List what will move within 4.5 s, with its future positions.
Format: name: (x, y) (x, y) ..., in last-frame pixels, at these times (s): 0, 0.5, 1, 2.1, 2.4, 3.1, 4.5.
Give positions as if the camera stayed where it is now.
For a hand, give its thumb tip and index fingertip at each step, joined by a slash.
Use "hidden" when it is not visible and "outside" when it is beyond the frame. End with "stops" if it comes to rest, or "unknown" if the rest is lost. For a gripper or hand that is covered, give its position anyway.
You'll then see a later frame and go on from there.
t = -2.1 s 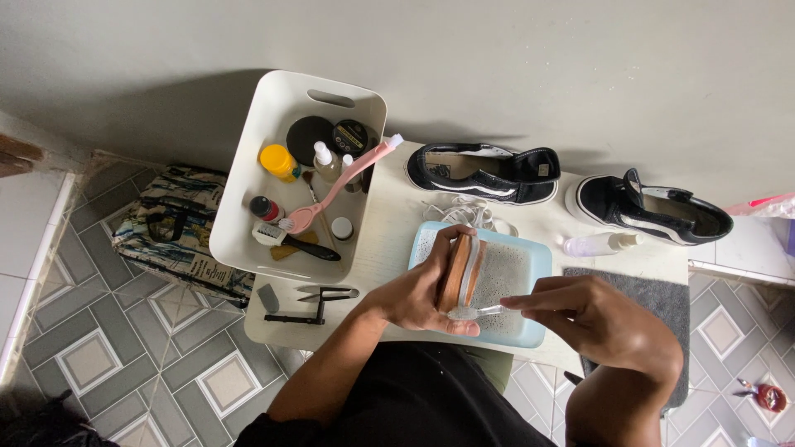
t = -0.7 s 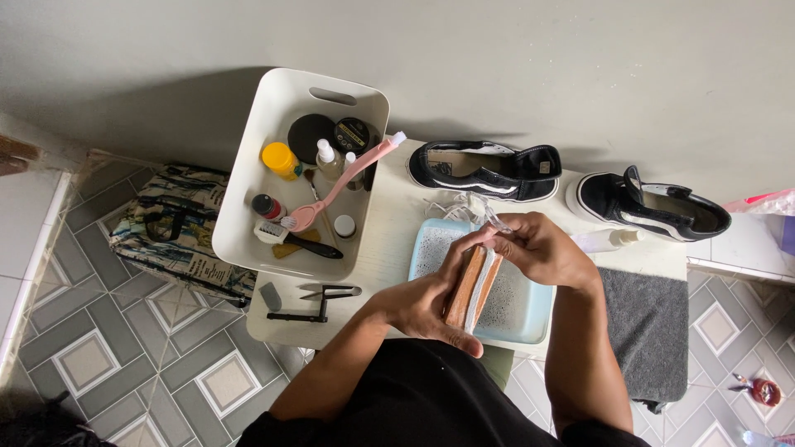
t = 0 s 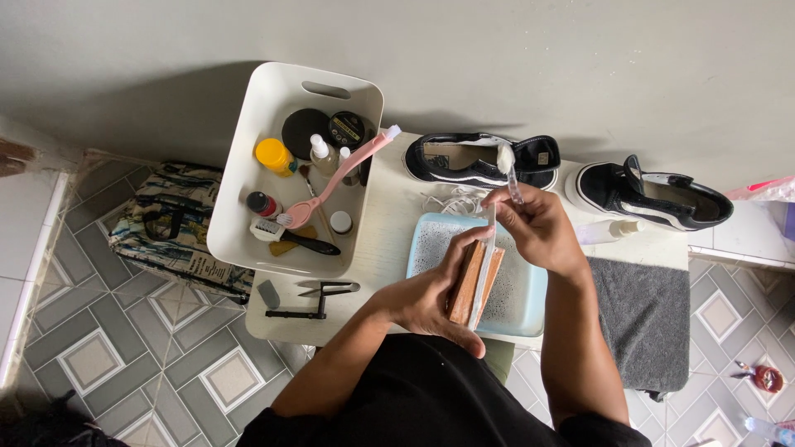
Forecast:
wooden shoe brush: (475, 284) (479, 289) (471, 273) (470, 262) (470, 262) (465, 260) (487, 284)
clear toothbrush: (513, 186) (513, 162) (530, 203) (515, 251) (528, 244) (519, 255) (531, 150)
left hand: (475, 361)/(491, 222) (476, 363)/(496, 230) (479, 340)/(483, 223) (487, 318)/(484, 234) (482, 316)/(481, 223) (482, 311)/(481, 222) (492, 355)/(495, 233)
right hand: (492, 204)/(481, 206) (504, 190)/(491, 185) (548, 229)/(527, 218) (540, 263)/(530, 266) (549, 247)/(544, 253) (535, 269)/(530, 264) (512, 178)/(506, 169)

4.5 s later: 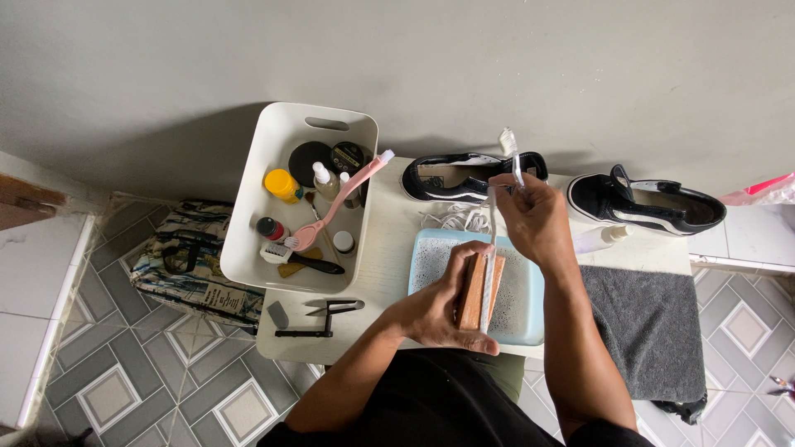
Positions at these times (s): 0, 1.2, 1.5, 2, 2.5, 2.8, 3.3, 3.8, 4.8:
wooden shoe brush: (481, 292) (468, 234) (464, 238) (454, 245) (449, 244) (445, 248) (451, 258) (450, 258) (446, 253)
clear toothbrush: (515, 166) (526, 255) (517, 258) (499, 272) (496, 273) (474, 296) (505, 255) (488, 255) (476, 264)
white shoelace: (489, 267) (473, 234) (468, 238) (460, 245) (455, 244) (448, 251) (451, 259) (450, 260) (445, 254)
left hand: (489, 361)/(486, 244) (494, 285)/(445, 196) (483, 277)/(442, 198) (433, 225)/(464, 216) (428, 223)/(456, 222) (414, 222)/(461, 238) (424, 229)/(460, 229) (429, 228)/(466, 229) (425, 218)/(462, 231)
right hand: (500, 193)/(494, 185) (493, 277)/(492, 281) (488, 283)/(487, 288) (471, 288)/(474, 298) (463, 293)/(468, 286) (451, 307)/(461, 325) (526, 272)/(510, 257) (510, 268)/(492, 258) (503, 270)/(477, 264)

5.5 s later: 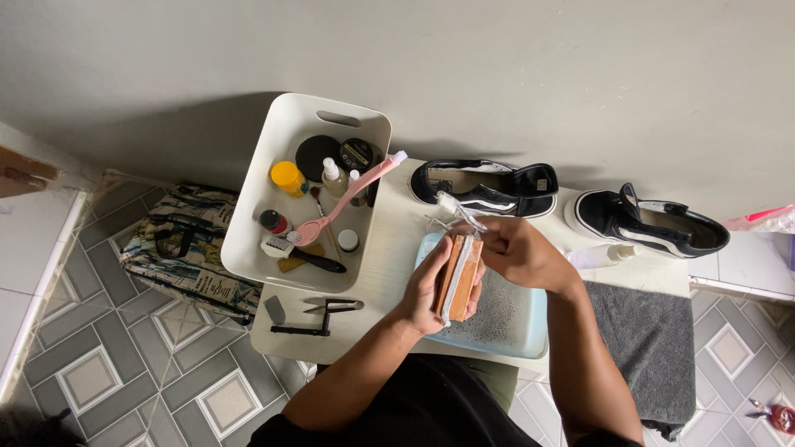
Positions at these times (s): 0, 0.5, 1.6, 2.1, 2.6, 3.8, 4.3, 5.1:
wooden shoe brush: (458, 277) (458, 280) (452, 267) (448, 257) (448, 257) (451, 262) (447, 258) (468, 293)
clear toothbrush: (470, 220) (479, 198) (490, 237) (478, 286) (470, 290) (491, 236) (490, 255) (474, 216)
white shoelace: (457, 276) (459, 275) (451, 267) (447, 257) (447, 257) (448, 264) (445, 259) (470, 289)
left hand: (445, 239)/(478, 240) (445, 241)/(474, 214) (436, 233)/(466, 228) (434, 228)/(459, 222) (431, 222)/(459, 219) (432, 224)/(465, 225) (428, 226)/(463, 225) (459, 257)/(494, 243)
right hand: (473, 249)/(483, 262) (467, 220)/(467, 231) (515, 255)/(488, 234) (505, 293)/(471, 282) (505, 290)/(472, 284) (516, 250)/(497, 236) (510, 270)/(489, 267) (466, 241)/(459, 237)

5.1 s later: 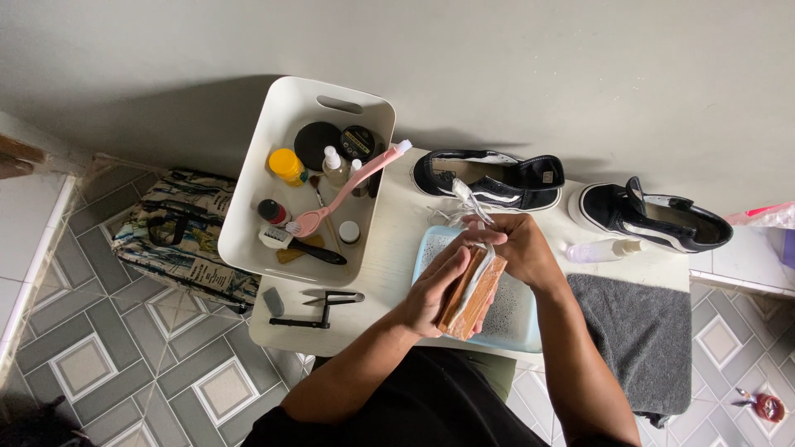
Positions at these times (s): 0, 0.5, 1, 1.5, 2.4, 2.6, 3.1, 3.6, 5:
wooden shoe brush: (472, 291) (459, 267) (453, 257) (452, 253) (449, 228) (451, 213) (445, 209) (443, 213) (459, 227)
clear toothbrush: (478, 210) (502, 236) (495, 258) (490, 265) (487, 212) (482, 189) (485, 209) (470, 196) (431, 112)
white shoelace: (473, 286) (458, 262) (453, 255) (450, 250) (445, 227) (446, 211) (444, 207) (447, 207) (420, 190)
left hand: (464, 254)/(500, 239) (445, 231)/(476, 224) (441, 224)/(470, 222) (437, 225)/(468, 218) (421, 228)/(434, 190) (423, 220)/(438, 176) (411, 207)/(419, 175) (413, 211)/(418, 175) (470, 240)/(417, 192)
right hand: (470, 236)/(462, 232) (537, 252)/(513, 240) (524, 280)/(507, 259) (523, 283)/(494, 274) (482, 248)/(464, 234) (453, 237)/(453, 233) (460, 242)/(466, 239) (480, 237)/(472, 248) (464, 165)/(490, 187)

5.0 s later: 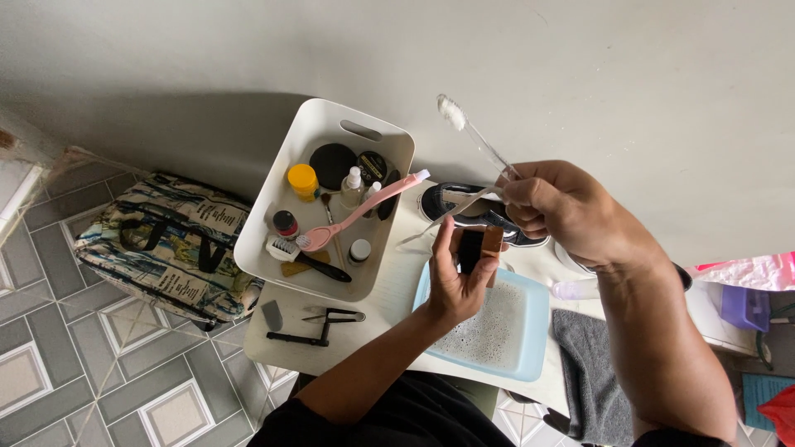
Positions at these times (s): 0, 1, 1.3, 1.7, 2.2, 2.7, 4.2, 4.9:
wooden shoe brush: (481, 250) (466, 243) (462, 240) (466, 250) (458, 250) (456, 248) (505, 290) (506, 285)
clear toothbrush: (483, 143) (499, 229) (517, 225) (502, 225) (496, 212) (478, 205) (519, 234) (546, 245)
white shoelace: (455, 211) (470, 236) (465, 233) (468, 245) (457, 243) (454, 242) (503, 286) (503, 277)
left hand: (490, 262)/(445, 214) (431, 238)/(433, 201) (424, 239)/(429, 207) (432, 257)/(433, 220) (428, 265)/(421, 230) (431, 272)/(416, 235) (512, 290)/(518, 249) (514, 288)/(514, 248)
right hand: (507, 192)/(530, 212) (503, 264)/(499, 279) (501, 262)/(498, 264) (503, 263)/(479, 270) (487, 247)/(469, 257) (486, 233)/(465, 251) (535, 255)/(523, 266) (527, 260)/(520, 256)

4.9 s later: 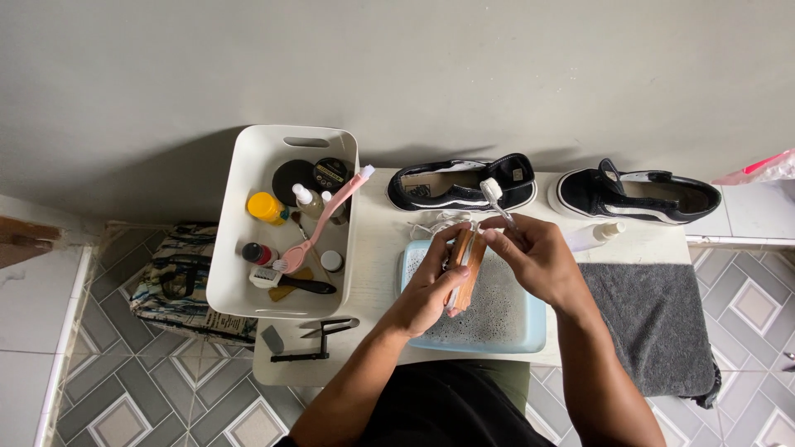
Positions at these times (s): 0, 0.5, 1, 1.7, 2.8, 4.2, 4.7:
wooden shoe brush: (463, 268) (452, 267) (441, 254) (439, 255) (436, 254) (444, 270) (452, 279)
clear toothbrush: (504, 214) (481, 202) (468, 275) (471, 258) (463, 293) (478, 195) (509, 161)
white shoelace: (463, 260) (455, 256) (440, 251) (438, 254) (437, 252) (446, 271) (459, 261)
left hand: (468, 272)/(468, 226) (458, 269)/(460, 224) (426, 237)/(450, 218) (422, 237)/(440, 212) (421, 240)/(438, 213) (430, 251)/(448, 221) (446, 270)/(460, 234)
right hand: (486, 235)/(482, 230) (473, 220)/(462, 222) (488, 289)/(482, 289) (491, 269)/(478, 270) (481, 295)/(471, 300) (461, 229)/(462, 235) (484, 190)/(481, 198)

